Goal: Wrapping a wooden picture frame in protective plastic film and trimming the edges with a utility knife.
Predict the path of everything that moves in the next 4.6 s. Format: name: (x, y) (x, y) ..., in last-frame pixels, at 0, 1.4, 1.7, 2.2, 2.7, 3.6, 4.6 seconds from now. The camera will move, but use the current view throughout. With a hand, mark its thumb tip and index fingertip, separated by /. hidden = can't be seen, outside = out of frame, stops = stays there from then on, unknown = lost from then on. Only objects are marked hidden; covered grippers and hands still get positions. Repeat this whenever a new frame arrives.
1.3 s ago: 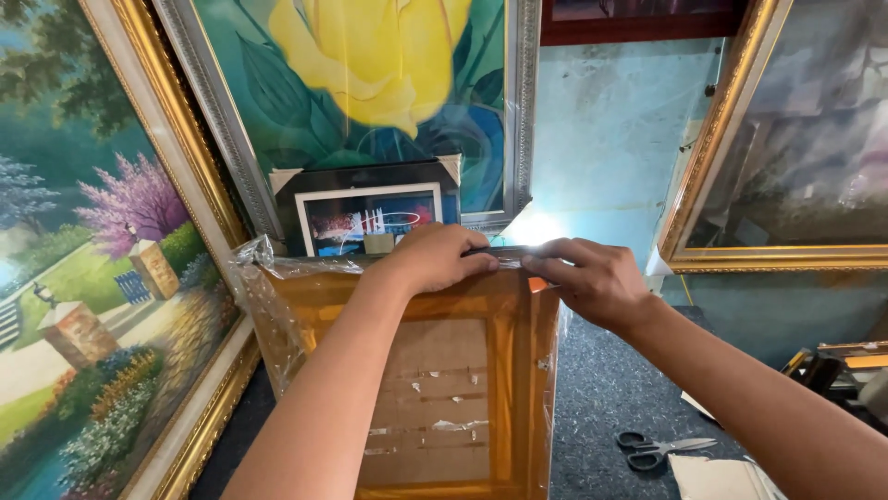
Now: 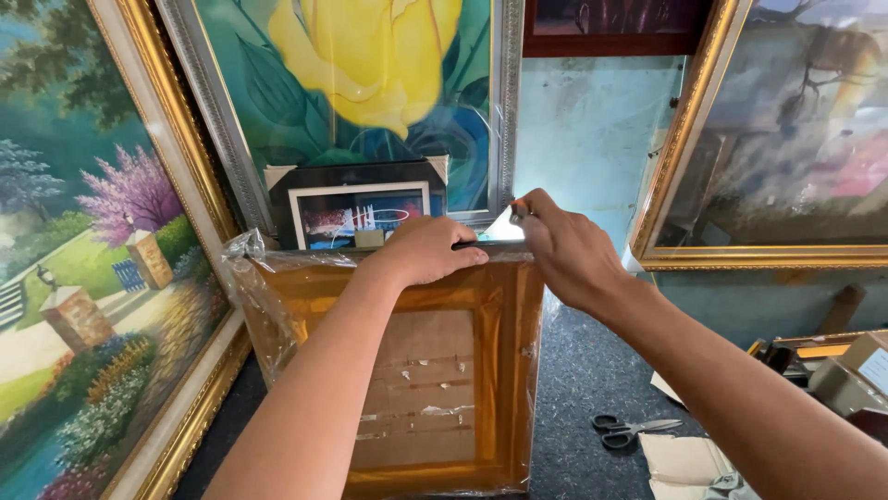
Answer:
slim metal stapler with orange tips: (524, 218) (514, 267) (492, 270) (490, 269) (491, 268) (489, 265) (600, 261)
left hand: (479, 255)/(477, 256) (460, 269)/(476, 249) (458, 269)/(478, 246) (460, 269)/(477, 245) (457, 273)/(476, 251) (479, 271)/(476, 254) (489, 255)/(482, 254)
right hand: (530, 219)/(521, 232) (506, 267)/(500, 260) (484, 272)/(485, 264) (481, 273)/(483, 263) (481, 274)/(482, 263) (482, 273)/(481, 261) (563, 258)/(579, 234)

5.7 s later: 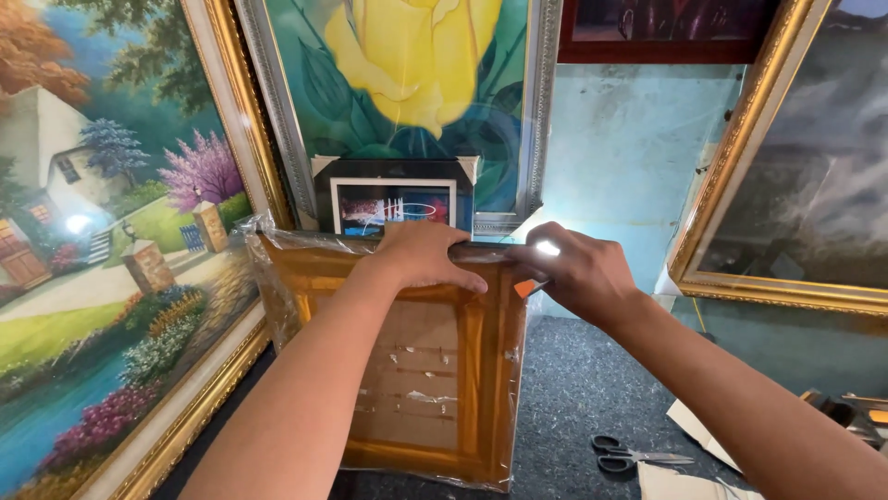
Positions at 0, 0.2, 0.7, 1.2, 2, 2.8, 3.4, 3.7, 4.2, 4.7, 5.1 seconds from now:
wooden picture frame wrapped in clear plastic: (394, 364) (391, 359) (388, 351) (386, 349) (377, 350) stops
slim metal stapler with orange tips: (541, 282) (535, 276) (539, 285) (544, 290) (573, 301) (614, 350) (567, 305) (544, 278) (529, 263) (522, 270) (522, 269)
left hand: (490, 286)/(467, 241) (488, 285)/(468, 238) (491, 243)/(464, 263) (503, 247)/(497, 258) (487, 253)/(482, 260) (491, 249)/(488, 253) (488, 249)/(488, 250) (488, 249)/(484, 254) stops
right hand: (534, 253)/(515, 254) (528, 252)/(510, 252) (533, 257)/(515, 258) (551, 259)/(520, 264) (570, 283)/(575, 270) (645, 290)/(629, 326) (563, 224)/(557, 269) (545, 231)/(530, 242) (531, 269)/(526, 252) (528, 270)/(519, 259) (525, 271)/(524, 267)

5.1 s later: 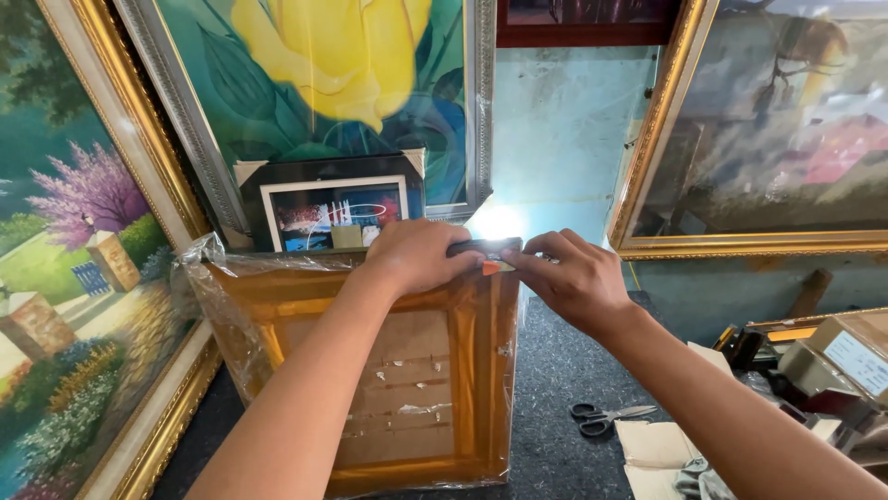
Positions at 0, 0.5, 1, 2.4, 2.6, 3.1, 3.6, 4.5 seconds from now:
slim metal stapler with orange tips: (513, 265) (512, 264) (525, 267) (591, 313) (631, 290) (556, 283) (551, 298) (572, 256)
left hand: (479, 252)/(470, 259) (482, 256)/(470, 260) (494, 254)/(469, 258) (497, 277)/(471, 259) (495, 302)/(473, 268) (529, 313)/(522, 249) (532, 261)/(517, 255) (526, 251)/(519, 256)
right hand: (517, 267)/(515, 263) (519, 266)/(517, 264) (511, 273)/(514, 241) (575, 312)/(571, 284) (613, 289)/(612, 293) (542, 259)/(527, 250) (554, 265)/(531, 271) (534, 257)/(540, 262)

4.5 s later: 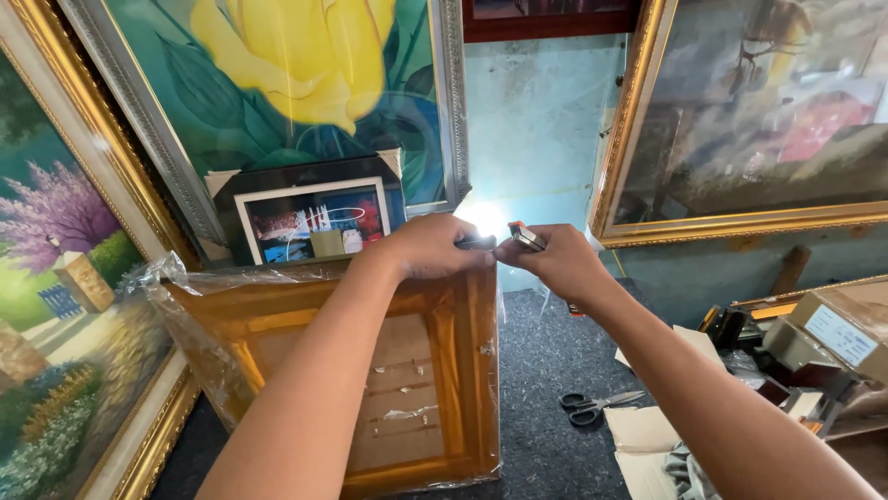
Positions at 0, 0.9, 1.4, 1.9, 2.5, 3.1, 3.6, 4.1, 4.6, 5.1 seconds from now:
wooden picture frame wrapped in clear plastic: (350, 383) (355, 379) (353, 387) (351, 392) (353, 396) (362, 386) (376, 369) (386, 366) (338, 393) (297, 418)
slim metal stapler with orange tips: (541, 253) (574, 302) (534, 262) (523, 263) (521, 258) (544, 276) (571, 369) (575, 451) (511, 438) (302, 268)
left hand: (491, 251)/(486, 256) (483, 251)/(481, 258) (491, 256)/(488, 258) (491, 262)/(485, 263) (500, 277)/(491, 263) (507, 273)/(489, 255) (504, 253)/(477, 244) (502, 258)/(463, 229) (486, 286)/(466, 242) (235, 333)/(225, 283)
right hand: (503, 256)/(511, 260) (552, 231)/(550, 262) (510, 268)/(511, 245) (502, 272)/(508, 244) (503, 269)/(501, 258) (532, 260)/(523, 249) (564, 332)/(556, 326) (567, 392)/(533, 398) (481, 384)/(472, 388) (270, 297)/(286, 261)

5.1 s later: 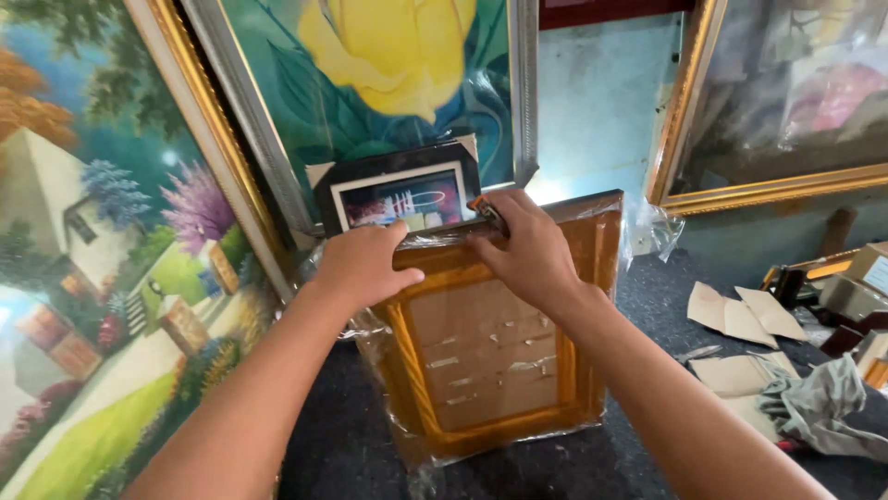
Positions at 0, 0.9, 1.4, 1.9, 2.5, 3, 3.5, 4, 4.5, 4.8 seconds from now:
wooden picture frame wrapped in clear plastic: (483, 340) (436, 326) (443, 337) (458, 333) (441, 333) (437, 325) (440, 330) (433, 329) (439, 326) (442, 328)
slim metal stapler with orange tips: (493, 217) (450, 226) (448, 235) (473, 229) (437, 258) (429, 262) (432, 277) (430, 266) (427, 269) (439, 306)
left hand: (425, 274)/(403, 238) (255, 281)/(280, 268) (168, 225)/(197, 220) (393, 301)/(373, 243) (372, 268)/(384, 259) (372, 270)/(378, 263) (376, 273)/(380, 271) (392, 250)/(381, 238) (390, 238)/(378, 267) (397, 245)/(379, 261)
right hand: (468, 240)/(476, 212) (431, 247)/(440, 211) (426, 254)/(436, 221) (457, 249)/(459, 215) (408, 264)/(399, 242) (417, 257)/(402, 248) (425, 258)/(405, 258) (424, 264)/(411, 257) (420, 264)/(404, 254) (432, 287)/(411, 269)

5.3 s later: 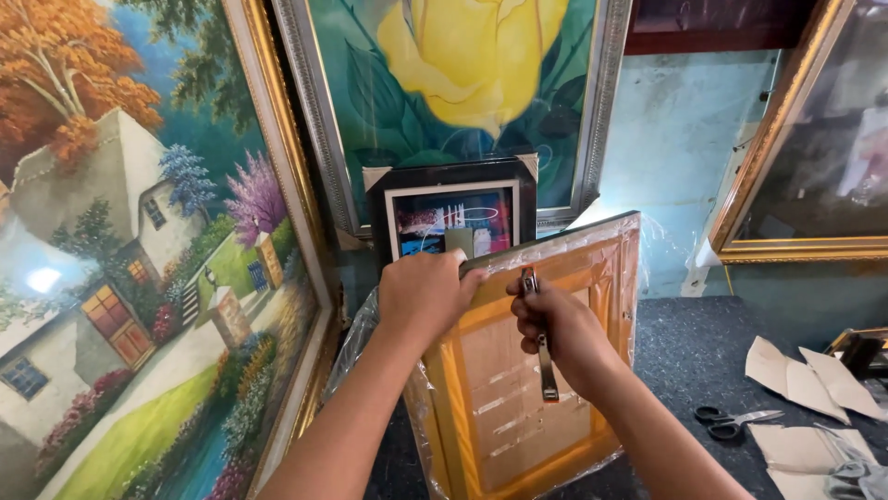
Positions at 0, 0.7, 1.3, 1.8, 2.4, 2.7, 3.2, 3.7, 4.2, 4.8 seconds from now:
wooden picture frame wrapped in clear plastic: (524, 368) (534, 365) (535, 369) (535, 367) (539, 366) (541, 364) (541, 362) (537, 359) (540, 372) (669, 373)
slim metal stapler with orange tips: (540, 333) (536, 253) (535, 281) (537, 280) (542, 275) (533, 267) (528, 261) (524, 259) (566, 248) (649, 215)
left hand: (483, 274)/(457, 275) (495, 280)/(463, 286) (494, 284)/(471, 267) (502, 287)/(473, 266) (515, 281)/(469, 268) (518, 281)/(472, 269) (516, 275)/(476, 269) (515, 272)/(474, 268) (508, 300)/(470, 271) (638, 298)/(589, 269)
right hand: (532, 290)/(513, 293) (520, 260)/(515, 243) (533, 277)/(521, 268) (531, 277)/(529, 268) (525, 287)/(523, 252) (522, 288)/(522, 250) (522, 291)/(523, 254) (518, 288)/(517, 246) (544, 229)/(534, 225) (625, 225)/(625, 226)

